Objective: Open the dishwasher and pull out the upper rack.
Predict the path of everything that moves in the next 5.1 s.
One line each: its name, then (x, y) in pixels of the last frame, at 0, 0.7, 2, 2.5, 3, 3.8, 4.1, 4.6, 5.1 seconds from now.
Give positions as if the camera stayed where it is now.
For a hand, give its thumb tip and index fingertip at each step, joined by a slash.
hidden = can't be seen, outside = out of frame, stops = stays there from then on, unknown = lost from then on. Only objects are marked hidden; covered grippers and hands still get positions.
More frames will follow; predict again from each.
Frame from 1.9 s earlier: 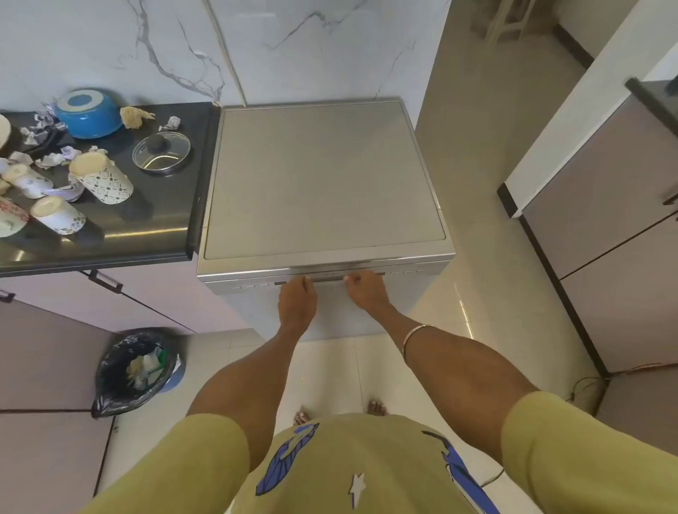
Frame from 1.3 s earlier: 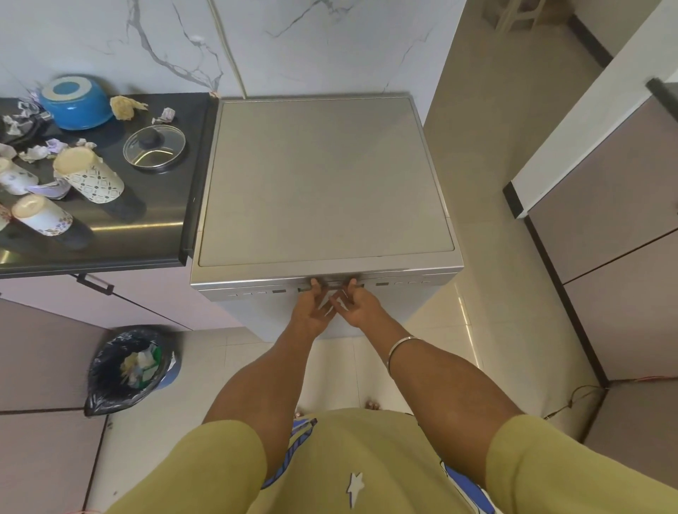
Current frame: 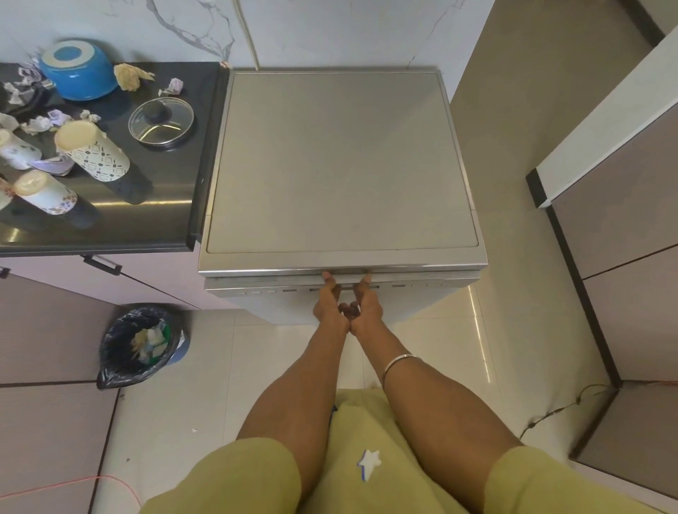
stainless steel dishwasher door: (339, 298) (343, 297) (345, 362) (345, 387) (343, 390) (339, 381) stops
left hand: (334, 272)/(342, 286) (336, 286)/(322, 291) (316, 416)/(320, 379) (310, 473)/(318, 439) (315, 503)/(321, 477) outside/(324, 486) outside/(325, 483) (331, 512)/(324, 479) (336, 490)/(327, 474)
right hand: (356, 274)/(348, 290) (363, 298)/(374, 293) (385, 404)/(386, 373) (393, 470)/(387, 436) (388, 500)/(383, 466) (380, 510)/(373, 479) (375, 508)/(370, 478) (372, 508)/(369, 477) (362, 503)/(370, 477)

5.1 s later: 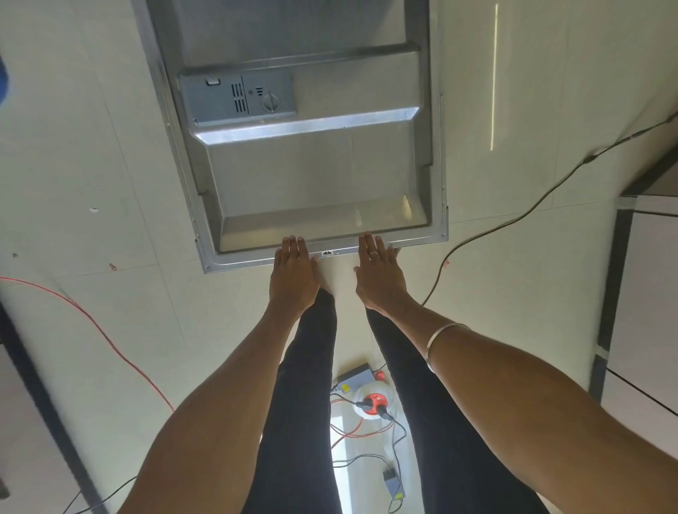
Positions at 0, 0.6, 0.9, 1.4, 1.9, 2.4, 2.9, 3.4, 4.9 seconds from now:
left hand: (313, 256)/(297, 238) (297, 177)/(270, 148) (279, 47)/(241, 3) outside unknown
right hand: (355, 268)/(365, 236) (348, 168)/(373, 128) (350, 60)/(380, 3) outside unknown

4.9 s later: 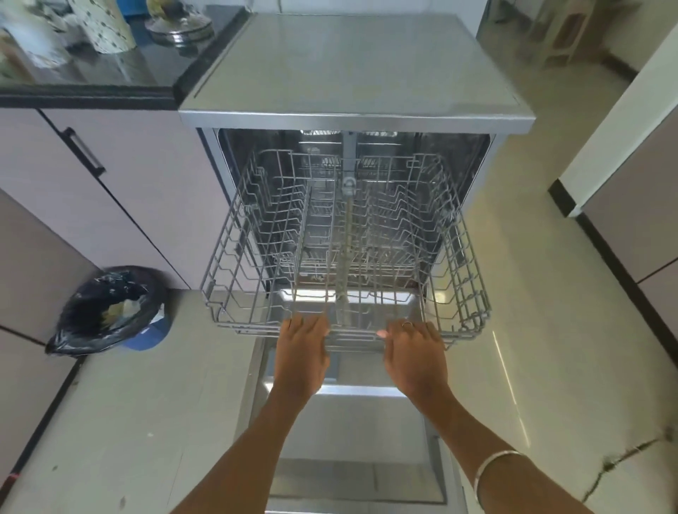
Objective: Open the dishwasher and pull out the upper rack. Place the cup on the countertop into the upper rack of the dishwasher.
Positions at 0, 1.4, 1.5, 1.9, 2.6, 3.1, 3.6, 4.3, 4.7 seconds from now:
wire upper dishwasher rack: (346, 246) (347, 287) (354, 270) stops
left hand: (315, 354)/(325, 340) (320, 411)/(312, 388) (314, 415)/(308, 389) (326, 461)/(313, 417) (298, 456)/(280, 403) (80, 472)/(103, 419) outside outside outside
right hand: (390, 332)/(391, 339) (401, 416)/(406, 401) (396, 421)/(409, 396) (403, 455)/(428, 412) (401, 434)/(418, 377) (204, 448)/(244, 395) outside/(44, 385) outside/(47, 239) outside/(49, 153)

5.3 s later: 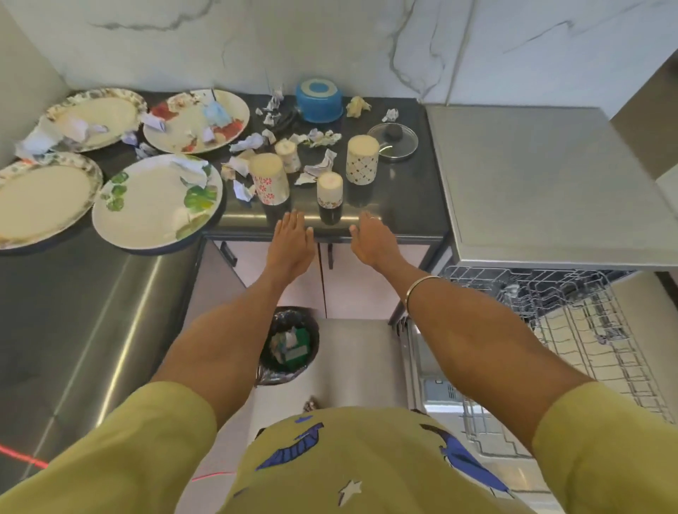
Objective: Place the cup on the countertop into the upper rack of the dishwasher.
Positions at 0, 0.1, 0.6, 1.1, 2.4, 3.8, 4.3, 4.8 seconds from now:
tall cream mug with red flowers: (270, 179) (270, 179) (270, 179) (275, 180) (350, 237) (526, 410) (546, 397) (549, 384)
small white cup with floral rim: (329, 191) (329, 191) (329, 191) (326, 190) (396, 259) (571, 451) (601, 453) (616, 429)
left hand: (307, 227)/(299, 213) (301, 215)/(295, 199) (285, 177)/(262, 151) (286, 182)/(263, 154) (357, 252)/(350, 213) (532, 439)/(535, 387) (553, 421)/(559, 374) (568, 407)/(544, 354)
right hand: (353, 226)/(361, 218) (349, 216)/(355, 205) (322, 181)/(331, 162) (319, 199)/(322, 175) (381, 268)/(403, 245) (552, 458)/(582, 440) (583, 458)/(612, 443) (609, 444)/(619, 414)

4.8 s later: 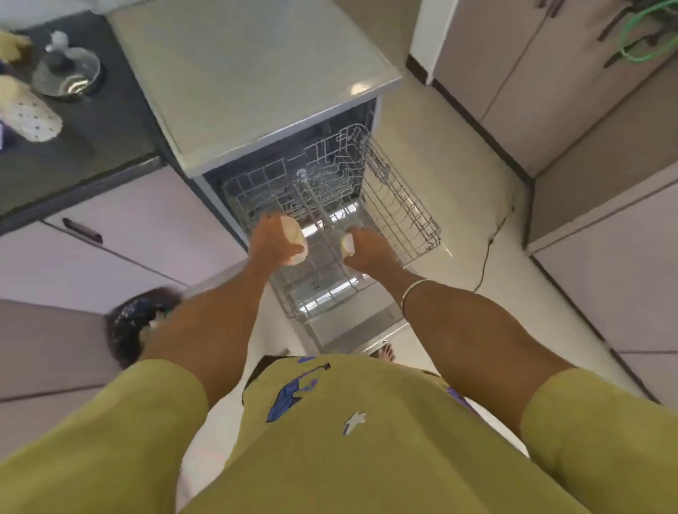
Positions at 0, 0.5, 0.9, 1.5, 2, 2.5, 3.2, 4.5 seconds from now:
tall cream mug with red flowers: (293, 241) (290, 270) (294, 272) (297, 226) (263, 194) (258, 201) stops
small white cup with floral rim: (349, 247) (345, 247) (343, 251) (342, 214) (295, 217) (268, 237) stops
left hand: (307, 251)/(281, 218) (309, 280)/(272, 250) (315, 276)/(274, 255) (317, 229)/(278, 214) (282, 200)/(248, 183) (268, 209)/(245, 191) (260, 219)/(250, 200) (275, 241)/(247, 236)
right hand: (344, 261)/(350, 234) (346, 261)/(342, 233) (347, 266)/(340, 236) (348, 226)/(334, 206) (295, 229)/(289, 207) (273, 244)/(265, 226) (293, 232)/(278, 210) (308, 220)/(295, 199)

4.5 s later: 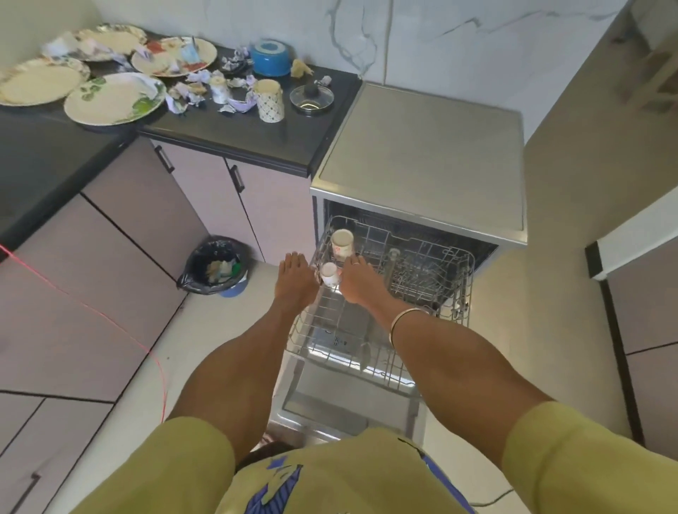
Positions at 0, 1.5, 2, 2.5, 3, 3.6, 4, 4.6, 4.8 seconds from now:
small white patterned cup: (219, 89) (219, 89) (219, 89) (219, 89) (224, 91) (224, 87) (225, 91) (228, 110) (222, 124)
tall cream mug with black lattice dots: (269, 101) (269, 101) (269, 101) (269, 101) (268, 104) (269, 104) (272, 104) (260, 129) (250, 145)
left hand: (309, 272)/(298, 253) (182, 174)/(182, 158) (200, 132)/(200, 123) (207, 79)/(209, 73) (217, 88)/(224, 71) (217, 84)/(218, 69) (216, 87)/(219, 75) (217, 106)/(223, 92) (211, 122)/(217, 111)
right hand: (345, 280)/(352, 259) (225, 186)/(240, 182) (235, 132)/(243, 137) (242, 88)/(261, 68) (250, 102)/(265, 81) (251, 100)/(266, 81) (255, 101)/(270, 81) (236, 126)/(258, 105) (222, 141)/(248, 122)

